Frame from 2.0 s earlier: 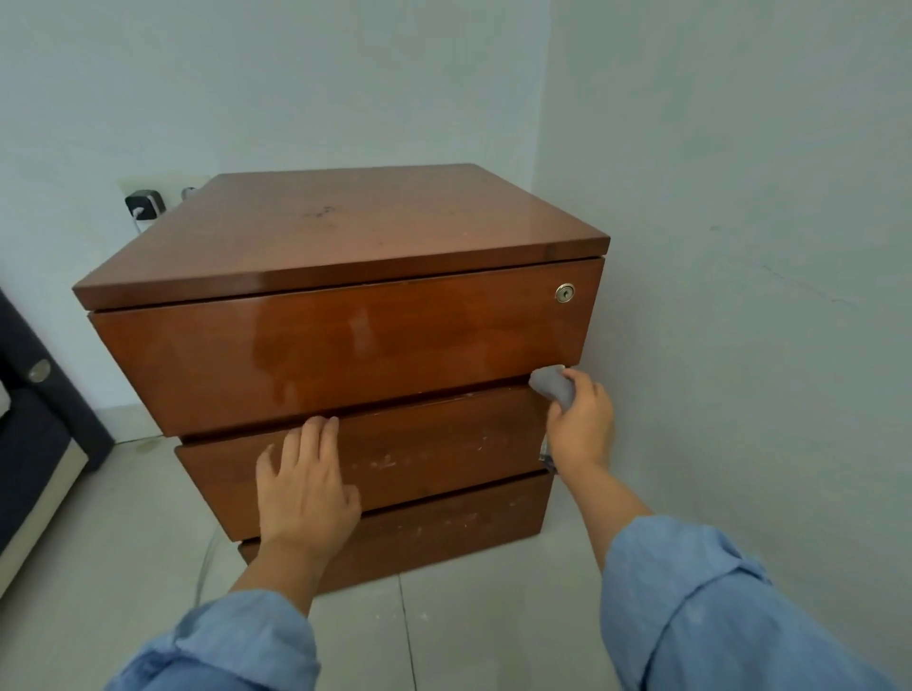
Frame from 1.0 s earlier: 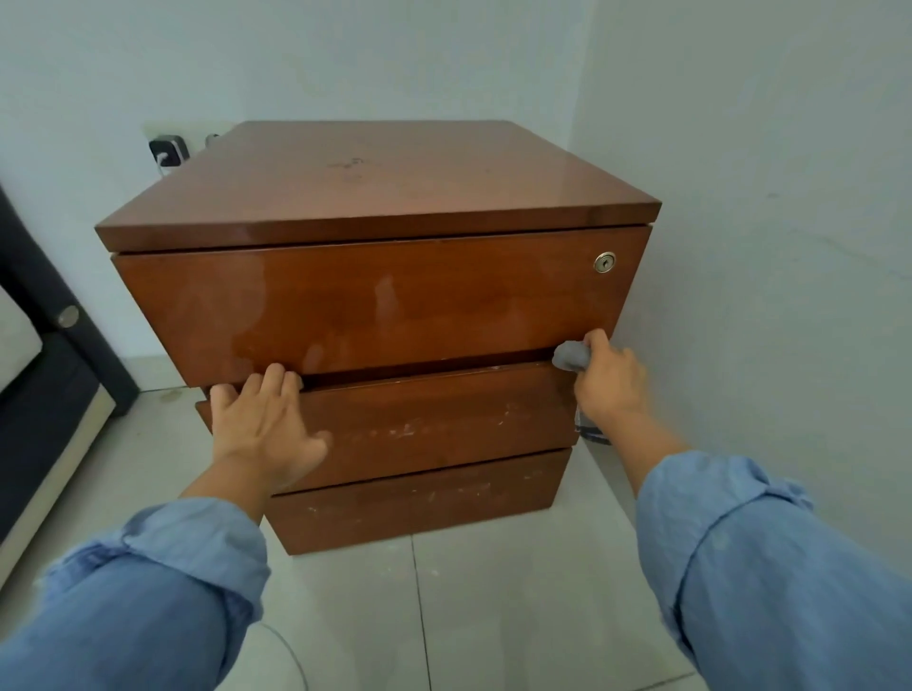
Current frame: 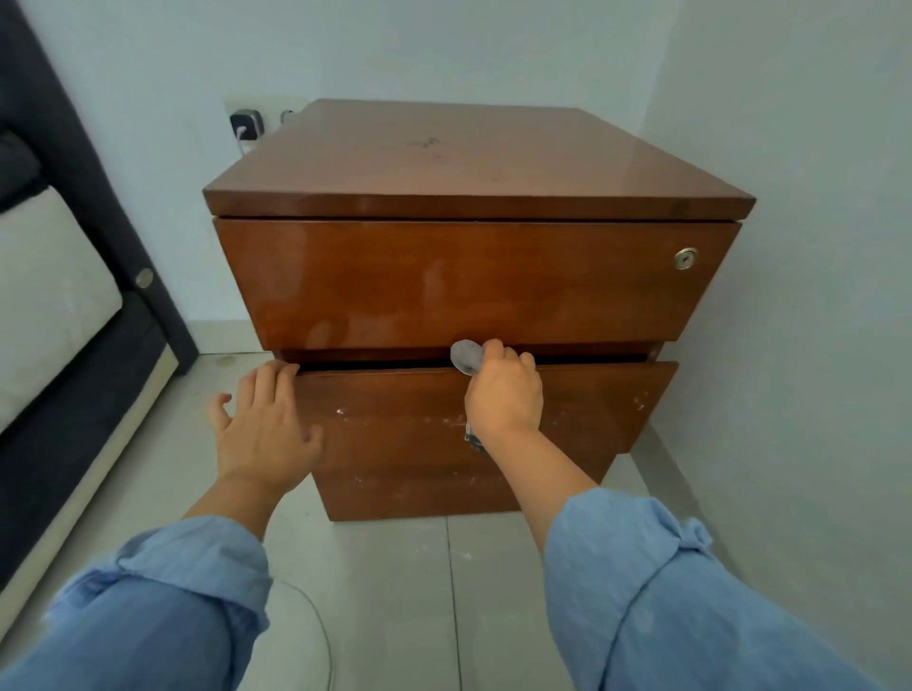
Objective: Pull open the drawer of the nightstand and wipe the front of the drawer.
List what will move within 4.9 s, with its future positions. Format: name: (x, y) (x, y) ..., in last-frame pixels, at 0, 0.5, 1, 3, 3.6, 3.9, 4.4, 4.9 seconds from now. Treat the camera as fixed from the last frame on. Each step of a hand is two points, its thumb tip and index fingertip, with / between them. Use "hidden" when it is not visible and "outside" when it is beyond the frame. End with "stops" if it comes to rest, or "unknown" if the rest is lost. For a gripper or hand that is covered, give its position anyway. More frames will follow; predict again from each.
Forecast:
gray and purple cleaning cloth: (467, 359) (346, 366) (267, 380) (415, 381) (338, 381) (296, 417) (350, 473) (383, 453)
left hand: (316, 420)/(294, 365) (298, 432)/(276, 364) (260, 430)/(234, 364) (324, 425)/(312, 356) (249, 435)/(263, 363) (273, 448)/(264, 377) (286, 433)/(278, 382) (308, 429)/(282, 386)
right hand: (486, 368)/(489, 348) (366, 376)/(369, 346) (295, 379)/(277, 353) (443, 356)/(442, 361) (335, 380)/(335, 348) (318, 412)/(291, 392) (370, 465)/(343, 464) (422, 463)/(375, 443)

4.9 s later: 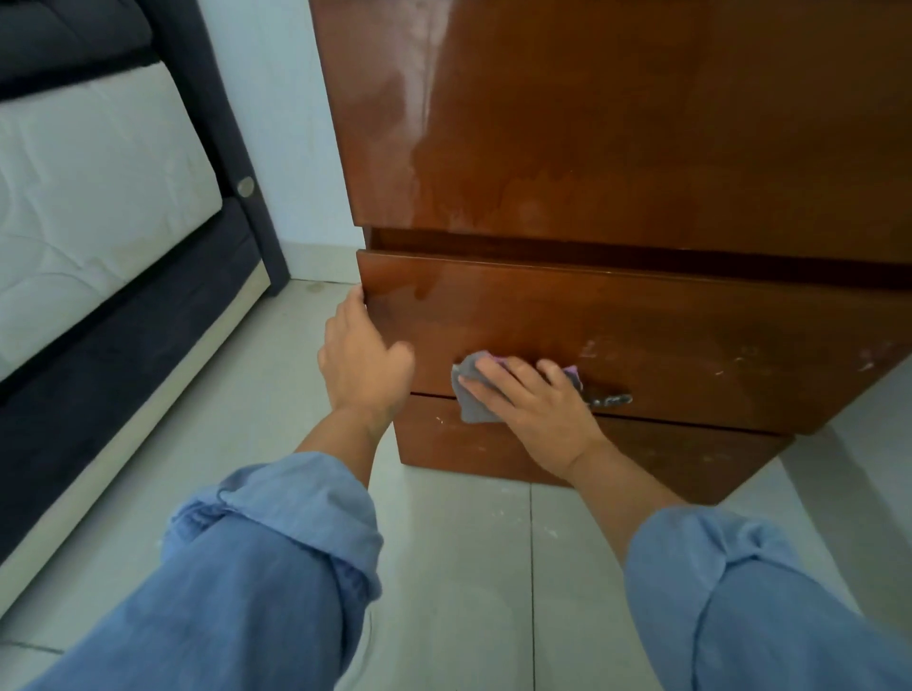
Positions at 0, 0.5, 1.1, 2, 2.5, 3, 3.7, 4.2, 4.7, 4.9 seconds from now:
gray and purple cleaning cloth: (480, 388) (554, 301) (588, 372) (738, 342) (716, 451) (831, 355) (795, 424) (688, 469) (646, 459) (642, 460)
left hand: (399, 337)/(374, 283) (497, 343)/(501, 251) (541, 362)/(530, 265) (597, 351)/(597, 248) (659, 372)/(661, 275) (662, 369)/(658, 272) (653, 371)/(660, 270) (639, 374)/(660, 278) (545, 474)/(551, 409) (544, 471)/(542, 402)
right hand: (526, 409)/(473, 373) (580, 320)/(553, 285) (603, 378)/(585, 368) (772, 371)/(762, 331) (734, 470)/(719, 446) (850, 371)/(861, 338) (809, 439)/(807, 409) (709, 501)/(695, 454) (667, 479)/(666, 413) (665, 479)/(667, 415)

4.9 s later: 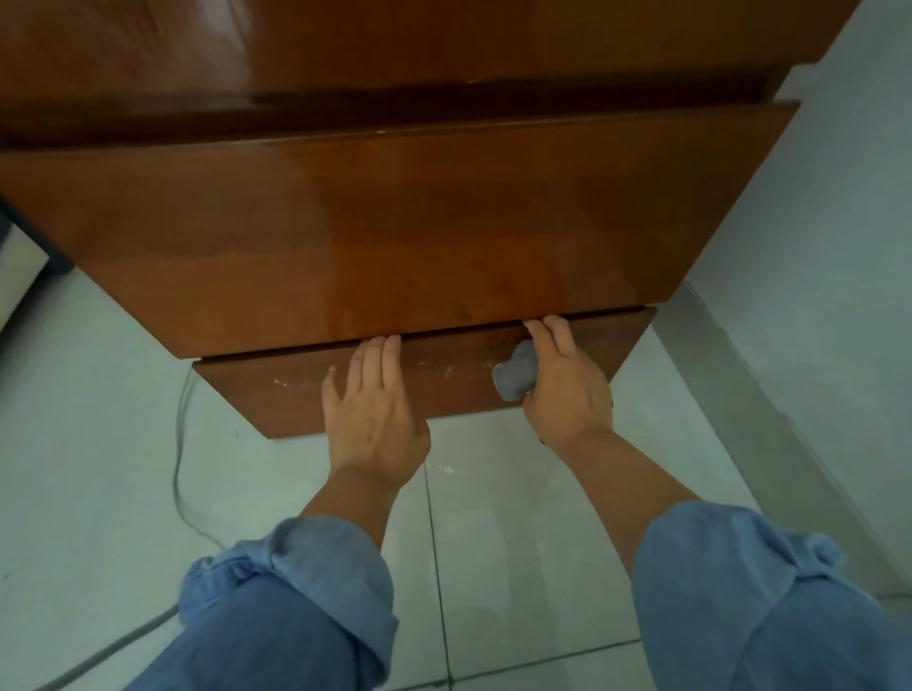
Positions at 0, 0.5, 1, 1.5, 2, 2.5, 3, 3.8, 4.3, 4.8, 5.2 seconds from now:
gray and purple cleaning cloth: (516, 373) (511, 364) (510, 365) (650, 324) (514, 357) (393, 367) (260, 389) (350, 445) (438, 391) (434, 369) (340, 416)
brown wooden drawer without a lock: (430, 376) (435, 374) (433, 394) (440, 391) (427, 399) (427, 399) (427, 399) (427, 399) (426, 398) (426, 376) (440, 371)
left hand: (408, 413)/(391, 336) (425, 379)/(391, 332) (427, 371)/(388, 331) (428, 393)/(391, 338) (352, 450)/(351, 367) (262, 438)/(219, 360) (216, 472)/(180, 375) (216, 478)/(211, 385) (287, 441)/(284, 382) (309, 415)/(290, 358) (264, 456)/(258, 396)
right hand: (540, 387)/(534, 318) (536, 368)/(529, 331) (533, 351)/(533, 332) (668, 321)/(665, 297) (527, 358)/(529, 320) (408, 371)/(409, 327) (274, 395)/(270, 341) (380, 448)/(336, 421) (453, 398)/(450, 377) (447, 369)/(449, 350) (380, 431)/(331, 421)

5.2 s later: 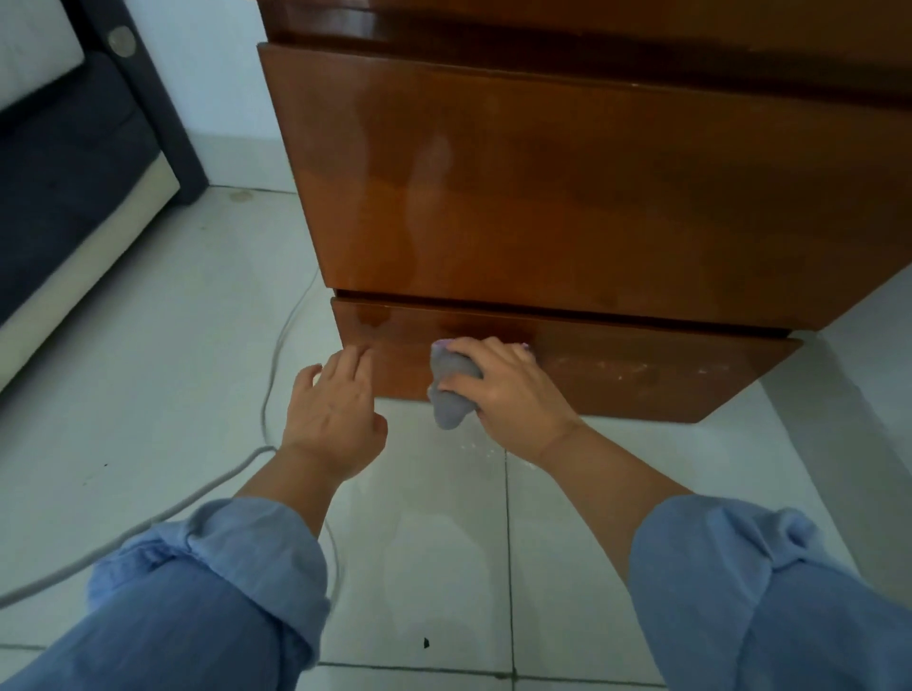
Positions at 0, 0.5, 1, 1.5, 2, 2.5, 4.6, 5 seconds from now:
gray and purple cleaning cloth: (452, 382) (379, 366) (435, 400) (468, 389) (541, 400) (597, 384) hidden hidden
left hand: (373, 405)/(376, 346) (353, 395)/(345, 318) (405, 420)/(386, 342) (445, 400)/(435, 323) (460, 414)/(432, 333) (517, 419)/(513, 337) (482, 412)/(501, 340) (393, 407)/(406, 335)
right hand: (486, 405)/(443, 385) (406, 376)/(365, 355) (478, 414)/(449, 420) (488, 387)/(468, 388) (549, 403)/(542, 405) (617, 393)/(609, 395) unknown

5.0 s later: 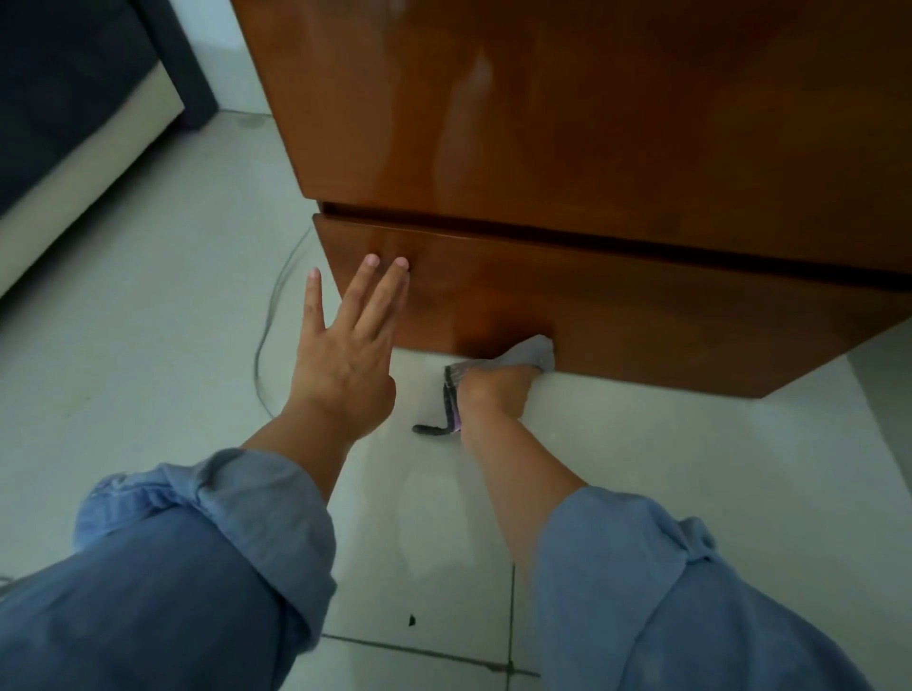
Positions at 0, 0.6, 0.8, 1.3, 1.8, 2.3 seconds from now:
gray and purple cleaning cloth: hidden (298, 365) (280, 385) (543, 376) hidden hidden
left hand: (387, 351)/(403, 263) (258, 368)/(254, 328) (263, 343)/(270, 407) (519, 317)/(515, 313) unknown

